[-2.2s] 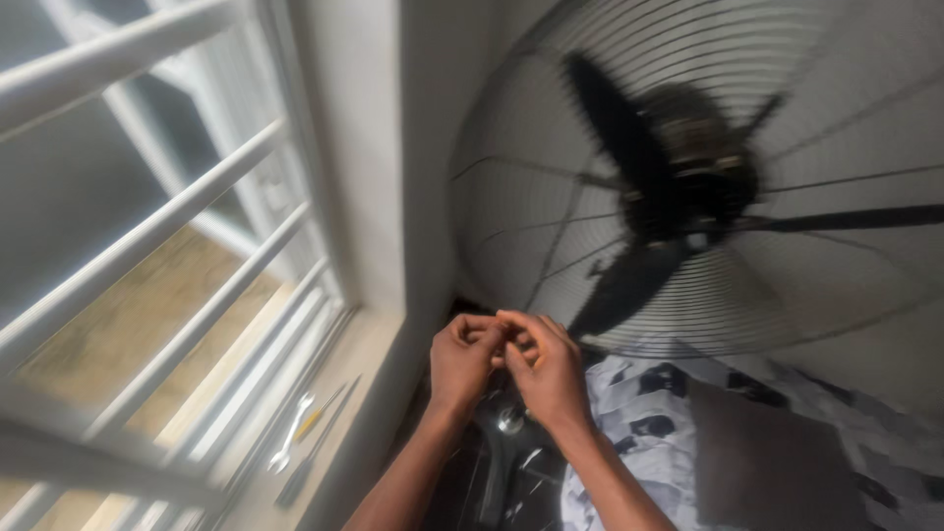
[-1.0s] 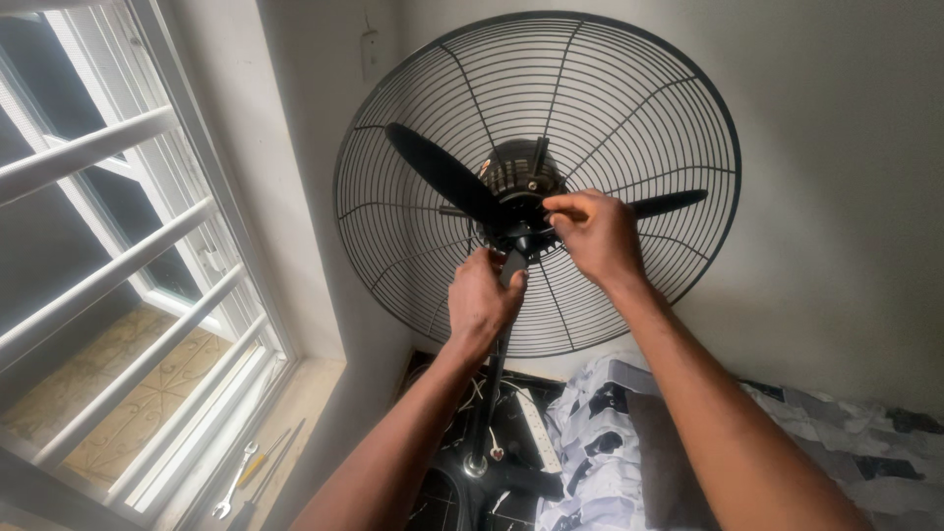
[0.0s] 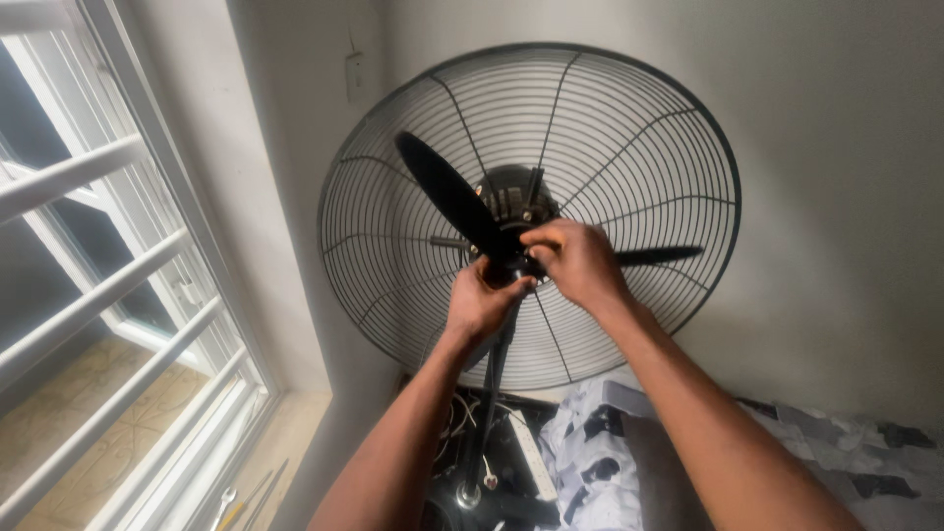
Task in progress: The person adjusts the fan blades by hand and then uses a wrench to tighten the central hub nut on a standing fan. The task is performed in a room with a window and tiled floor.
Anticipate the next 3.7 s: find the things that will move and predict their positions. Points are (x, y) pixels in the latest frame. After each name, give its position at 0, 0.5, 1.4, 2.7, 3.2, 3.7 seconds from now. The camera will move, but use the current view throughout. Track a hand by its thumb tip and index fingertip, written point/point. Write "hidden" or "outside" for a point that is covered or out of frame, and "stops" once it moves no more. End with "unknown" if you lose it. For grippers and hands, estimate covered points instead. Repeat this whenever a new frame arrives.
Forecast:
black three-blade fan propeller: (515, 265) (522, 245) (522, 256) (514, 259) (526, 254) (519, 253)

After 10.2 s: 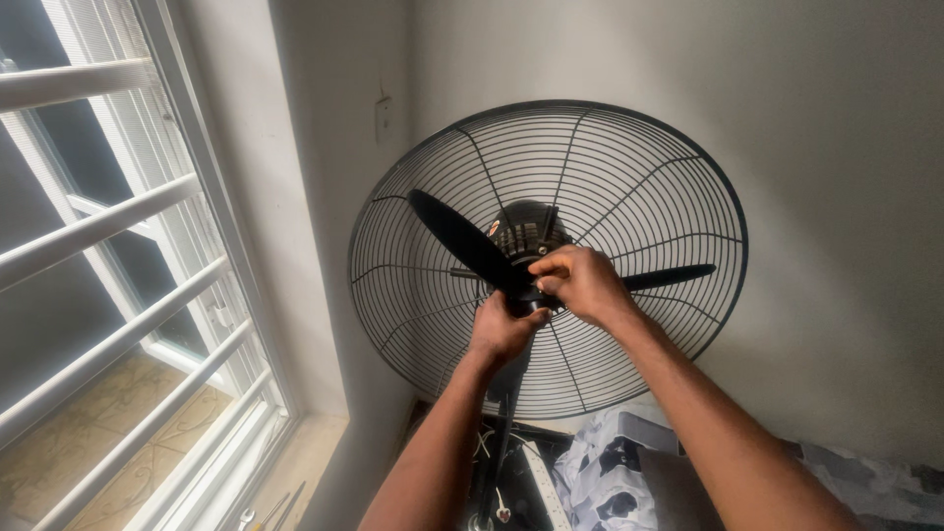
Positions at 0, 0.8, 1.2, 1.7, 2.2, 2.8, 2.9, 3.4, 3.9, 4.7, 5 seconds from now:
right hand: (540, 284)/(533, 271) (543, 284)/(533, 276) (543, 283)/(534, 277) (538, 283)/(533, 277) (538, 278)/(535, 270) (538, 282)/(537, 277) (536, 282)/(537, 276) (538, 284)/(538, 277) (529, 285)/(548, 285) (532, 286)/(534, 275) (536, 289)/(537, 282)

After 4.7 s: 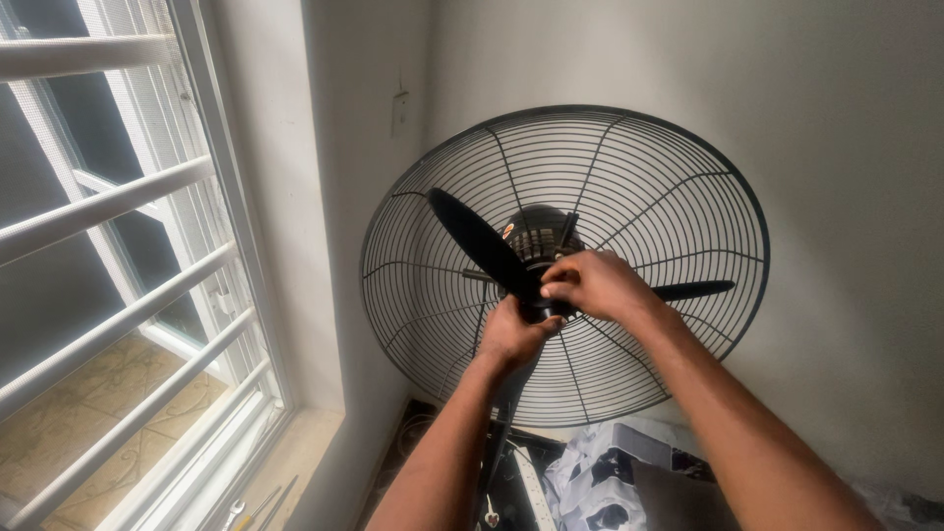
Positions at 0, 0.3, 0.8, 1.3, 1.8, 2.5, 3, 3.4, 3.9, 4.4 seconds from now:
silver open-ended wrench: (233, 515) (233, 515) (233, 515) (233, 515) (233, 515) (233, 515) (420, 318) (410, 357) (483, 419) (578, 382)
black three-blade fan propeller: (543, 304) (543, 304) (543, 302) (539, 304) (632, 296) stops
left hand: (563, 323)/(542, 301) (563, 323)/(542, 300) (560, 323)/(539, 301) (559, 328)/(531, 301) (427, 468)/(426, 460) (388, 350)/(388, 341) (425, 335)/(427, 331) (415, 374)/(410, 381) (429, 418)/(454, 444) (502, 309)/(469, 289)
right hand: (546, 294)/(548, 283) (550, 298)/(550, 290) (547, 282)/(561, 291) (538, 271)/(566, 286) (527, 459)/(521, 481) (443, 372)/(438, 370) (461, 342)/(459, 340) (441, 358)/(438, 359) (486, 360)/(458, 385) (552, 297)/(543, 286)

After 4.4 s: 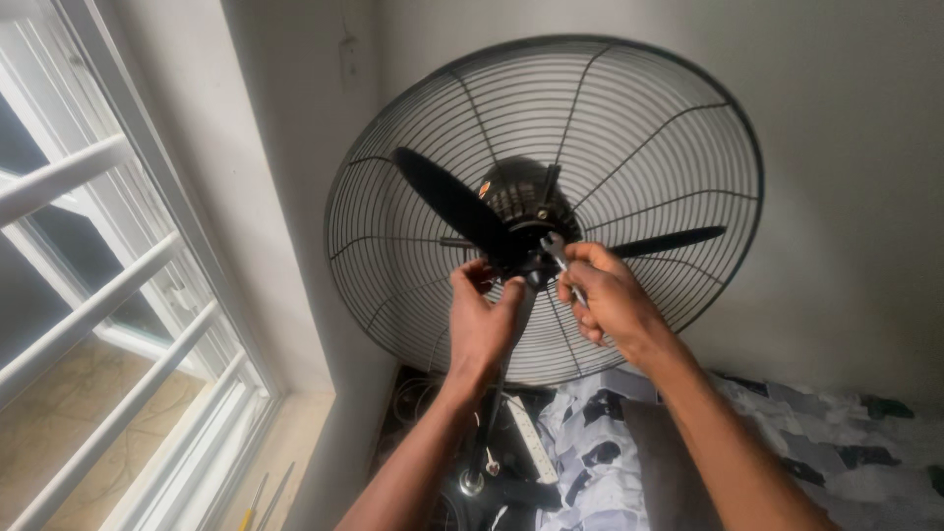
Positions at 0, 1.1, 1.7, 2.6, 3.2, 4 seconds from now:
silver open-ended wrench: (571, 280) (641, 282) (673, 286) (704, 276) (736, 277) (707, 251)
black three-blade fan propeller: (529, 268) (561, 285) stops
small metal bolt: (538, 257) (538, 257) (584, 273) (580, 270) (578, 272) hidden
left hand: (515, 282)/(482, 262) (553, 268)/(562, 268) stops
right hand: (566, 268)/(556, 258) (613, 292)/(611, 274) (617, 294)/(615, 280) (609, 291)/(604, 275) (606, 291)/(598, 277) (631, 275)/(625, 260)

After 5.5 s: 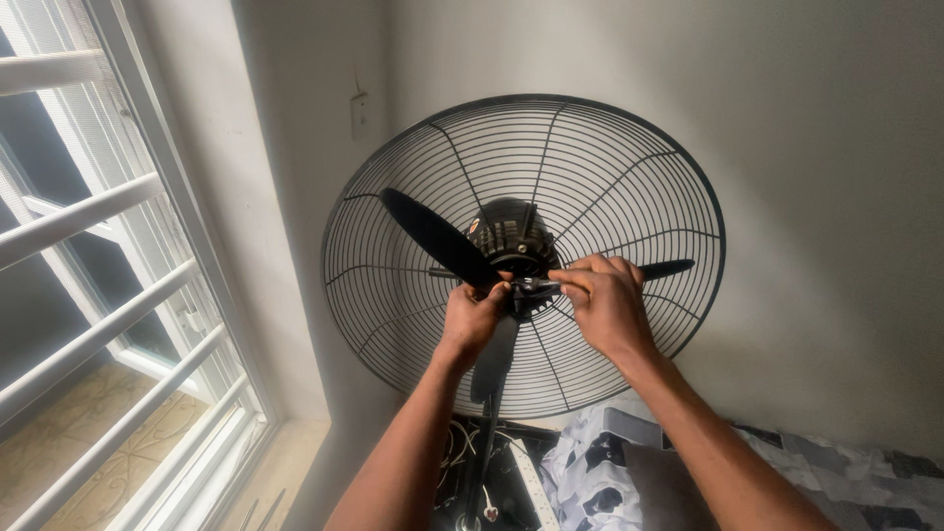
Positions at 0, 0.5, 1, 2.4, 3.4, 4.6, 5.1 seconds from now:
silver open-ended wrench: (552, 283) (560, 268) (558, 288) (559, 293) (544, 305) (559, 295) (553, 287)
right hand: (565, 286)/(555, 277) (569, 279)/(559, 264) (561, 290)/(558, 286) (563, 301)/(561, 287) (553, 326)/(546, 302) (560, 301)/(567, 296) (563, 290)/(562, 285)

